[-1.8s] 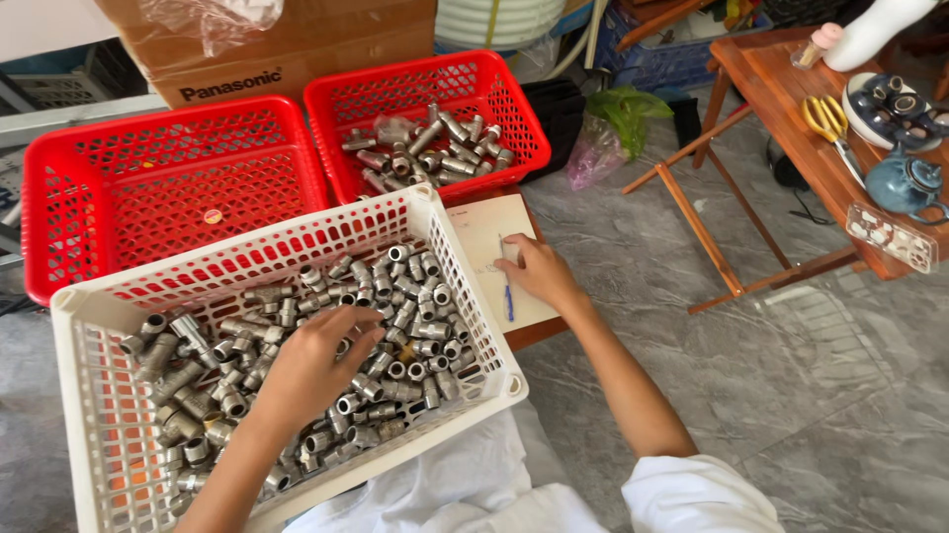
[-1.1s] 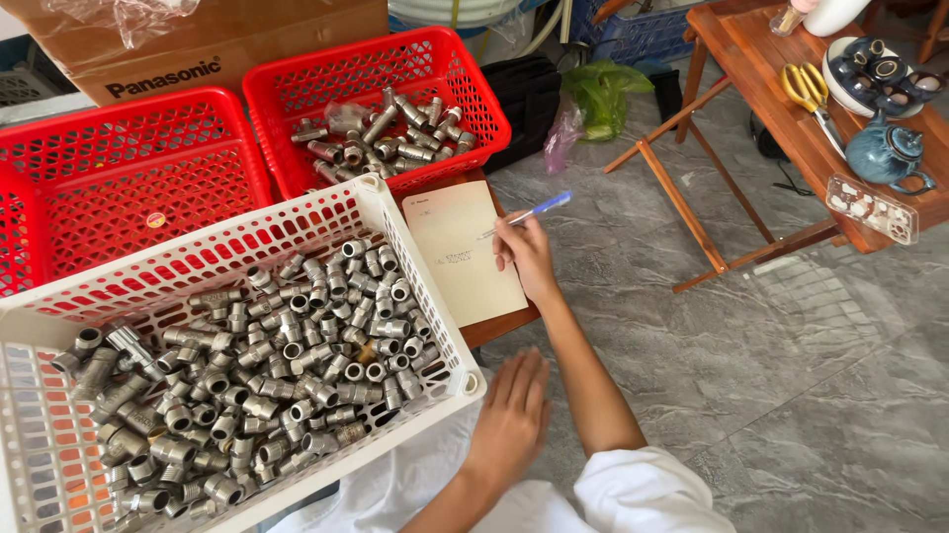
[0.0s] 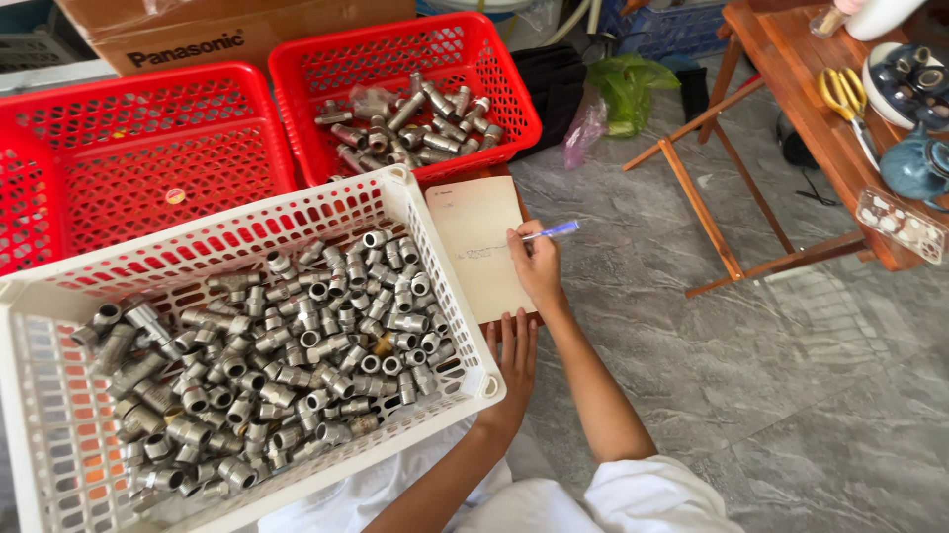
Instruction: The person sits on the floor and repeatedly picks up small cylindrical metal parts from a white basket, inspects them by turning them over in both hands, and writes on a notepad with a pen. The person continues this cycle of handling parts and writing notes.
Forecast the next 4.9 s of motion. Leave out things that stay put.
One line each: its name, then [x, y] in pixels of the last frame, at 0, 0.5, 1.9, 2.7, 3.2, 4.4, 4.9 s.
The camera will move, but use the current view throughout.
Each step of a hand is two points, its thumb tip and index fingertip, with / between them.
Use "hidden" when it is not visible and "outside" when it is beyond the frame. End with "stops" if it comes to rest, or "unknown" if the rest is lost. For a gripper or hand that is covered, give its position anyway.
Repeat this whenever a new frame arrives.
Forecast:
blue ballpoint pen: [543, 234] [483, 268] [409, 295] stops
left hand: [529, 358]/[534, 322] [533, 390]/[536, 343] [219, 292]/[225, 267] [229, 294]/[219, 261] [235, 300]/[226, 271] [222, 286]/[207, 249] [202, 277]/[193, 240]
right hand: [509, 232]/[511, 240] [490, 246]/[479, 240] [249, 288]/[234, 280] [266, 253]/[244, 236] [275, 255]/[249, 240] [261, 264]/[237, 259] [261, 266]/[240, 262]

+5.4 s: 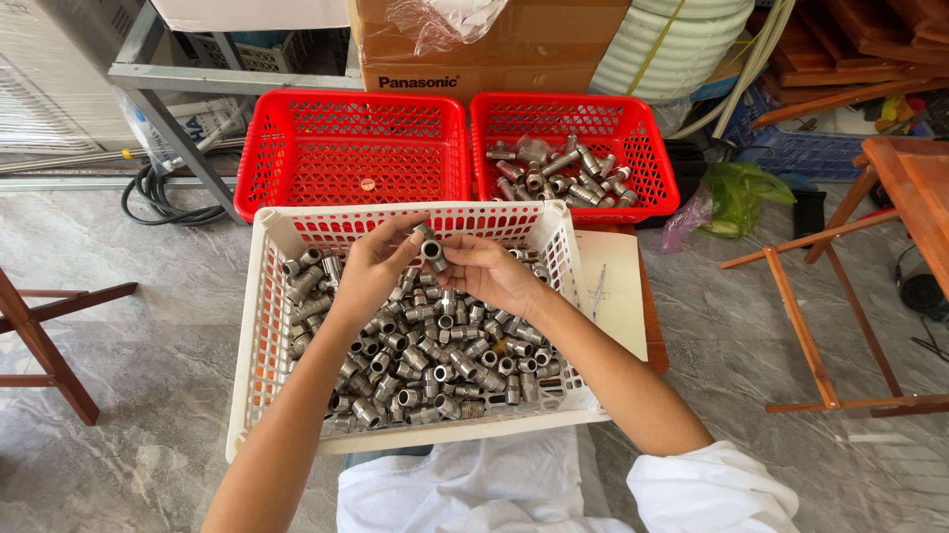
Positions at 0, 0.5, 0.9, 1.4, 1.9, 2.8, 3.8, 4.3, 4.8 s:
left hand: [429, 238]/[434, 215] [422, 231]/[435, 220] [418, 230]/[432, 222] [420, 233]/[437, 227] [411, 241]/[429, 233] [413, 248]/[432, 246] [412, 235]/[422, 237] stops
right hand: [444, 252]/[432, 247] [441, 254]/[433, 246] [442, 253]/[432, 242] [442, 250]/[433, 237] [442, 246]/[426, 231] [439, 261]/[423, 235] [453, 233]/[443, 220] [458, 231]/[452, 227] [460, 230]/[455, 230]

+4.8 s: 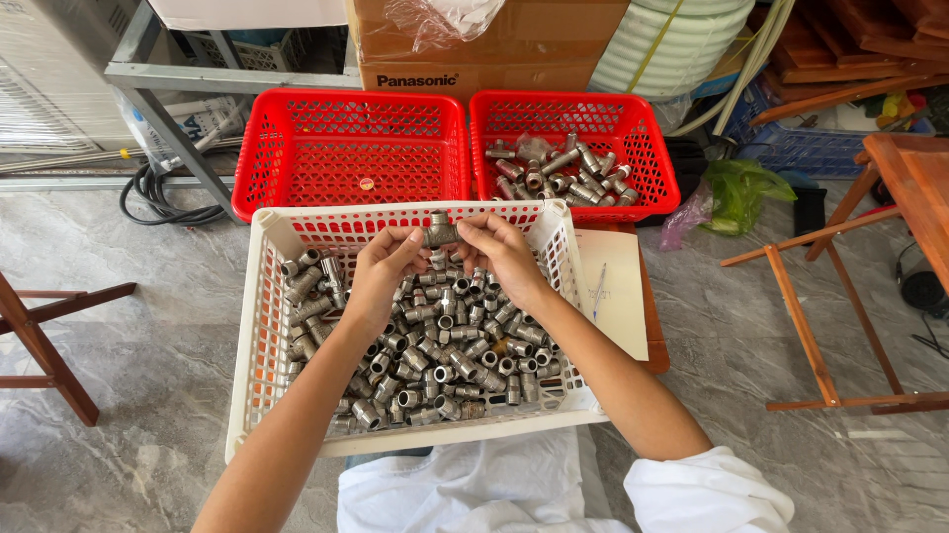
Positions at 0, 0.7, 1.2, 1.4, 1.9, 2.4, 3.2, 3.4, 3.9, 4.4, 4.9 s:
blue ballpoint pen: [599, 292] [599, 292] [599, 292] [599, 292] [599, 292] [599, 292] [599, 292] [599, 292] [599, 292] [639, 287] [680, 279]
metal tee pipe fitting: [440, 232] [442, 232] [441, 236] [438, 236] [438, 236] [440, 239] [581, 161] [592, 164] hidden hidden hidden
left hand: [419, 232]/[424, 233] [426, 241]/[423, 224] [431, 245]/[422, 223] [433, 248]/[424, 222] [434, 248]/[424, 222] [432, 243]/[426, 233] [444, 286]/[447, 277] [442, 289]/[447, 280] [454, 290]/[461, 278] [642, 444]/[657, 423] [604, 400]/[618, 361]
right hand: [460, 225]/[455, 226] [463, 225]/[457, 216] [460, 237]/[455, 216] [454, 240]/[451, 216] [453, 241]/[451, 214] [457, 230]/[450, 219] [559, 154]/[568, 155] [558, 175]/[569, 173] [606, 242]/[609, 230] [627, 284]/[617, 267] [622, 284]/[620, 294]

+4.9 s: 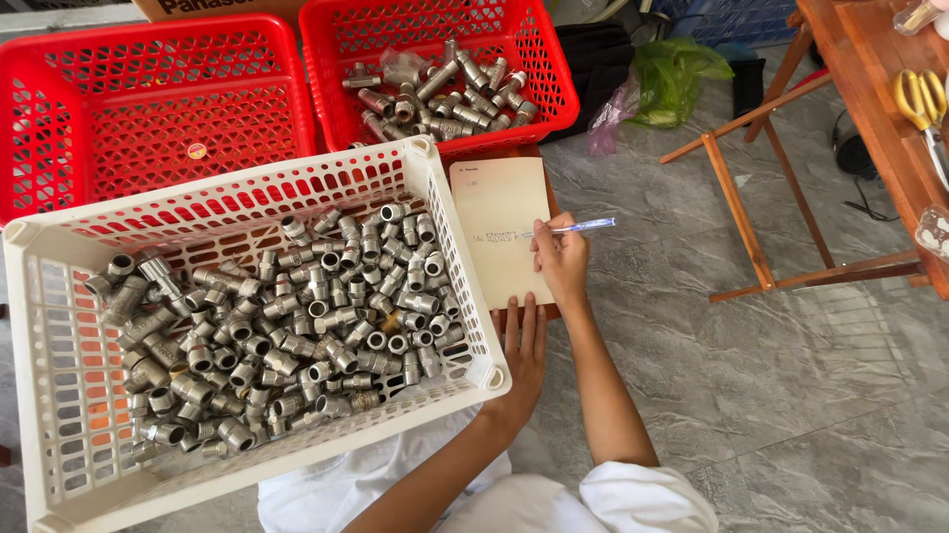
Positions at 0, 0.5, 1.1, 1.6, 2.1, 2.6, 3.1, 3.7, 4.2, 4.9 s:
blue ballpoint pen: [575, 227] [567, 233] [508, 257] [463, 256] stops
metal tee fitting with white tape: hidden hidden hidden hidden [256, 269] [245, 217] [287, 206] [288, 217] [287, 218] [283, 227]
left hand: [535, 350]/[543, 307] [538, 347]/[547, 311] [562, 426]/[575, 386] [215, 434]/[210, 404] [243, 270]/[238, 257] [225, 234]/[222, 211] [277, 228]/[267, 194] [275, 237]/[260, 202] [270, 236]/[257, 201] [274, 240]/[258, 211]
right hand: [538, 221]/[538, 233] [538, 227]/[538, 241] [520, 235]/[503, 221] [467, 191]/[445, 176] [256, 291]/[269, 283] [253, 226]/[254, 202] [316, 194]/[309, 178] [309, 209]/[307, 191] [311, 208]/[309, 190] [311, 218]/[300, 207]

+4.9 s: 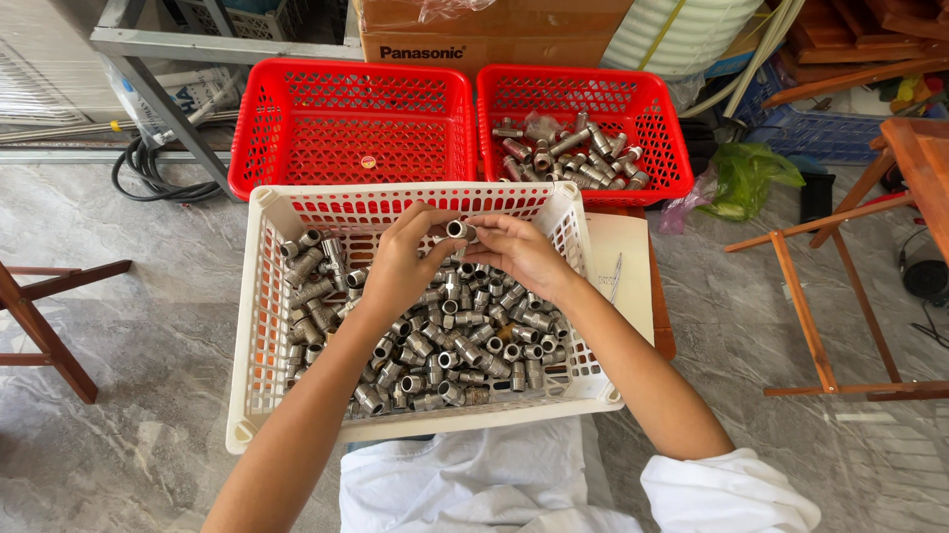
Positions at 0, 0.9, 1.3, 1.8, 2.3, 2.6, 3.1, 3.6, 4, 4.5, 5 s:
metal tee fitting with white tape: [460, 232] [461, 242] [456, 248] [453, 258] [452, 253] [449, 249] [446, 243] [451, 235] [457, 229] stops
left hand: [460, 241]/[457, 215] [474, 250]/[469, 227] [465, 238]/[454, 219] [459, 225]/[451, 216] [448, 217]/[445, 217] [447, 215]/[448, 220] [432, 225]/[440, 237] [436, 225]/[434, 247] [440, 220]/[431, 241] stops
right hand: [477, 231]/[464, 221] [473, 240]/[454, 233] [460, 275]/[443, 257] [455, 288]/[445, 272] [455, 291]/[448, 275] [455, 284]/[449, 272] [463, 262]/[453, 271] [470, 231]/[459, 257] [480, 214]/[468, 233] stops

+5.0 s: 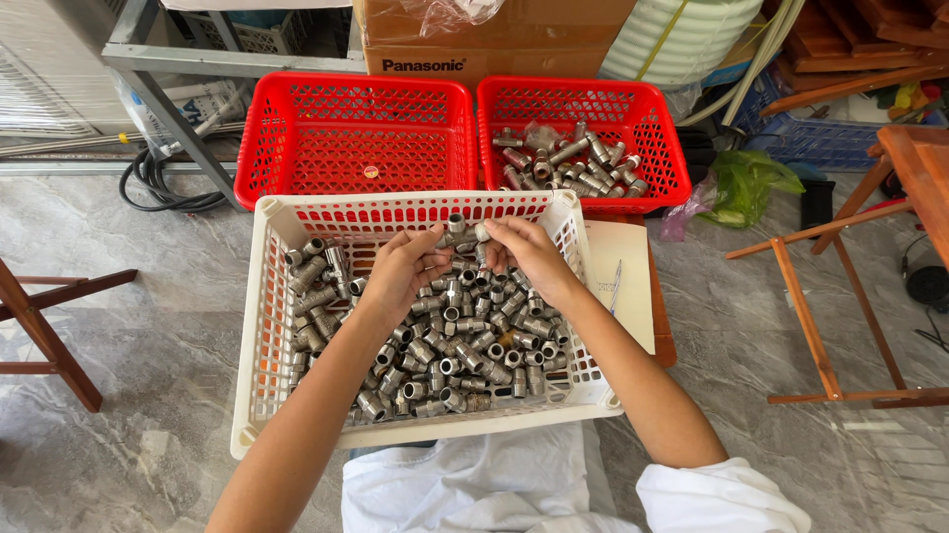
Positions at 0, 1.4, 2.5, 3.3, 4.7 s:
blue ballpoint pen: [617, 287] [617, 287] [617, 287] [696, 271] [615, 306]
metal tee fitting with white tape: [461, 234] [493, 203] [630, 162] stops
left hand: [441, 225]/[436, 242] [464, 254]/[460, 233] [472, 281]/[479, 267] [632, 430]/[645, 392] [615, 403]/[633, 371]
right hand: [485, 222]/[476, 232] [519, 193]/[515, 186] [663, 185]/[669, 174] [652, 274]/[655, 266] [621, 290]/[614, 280]

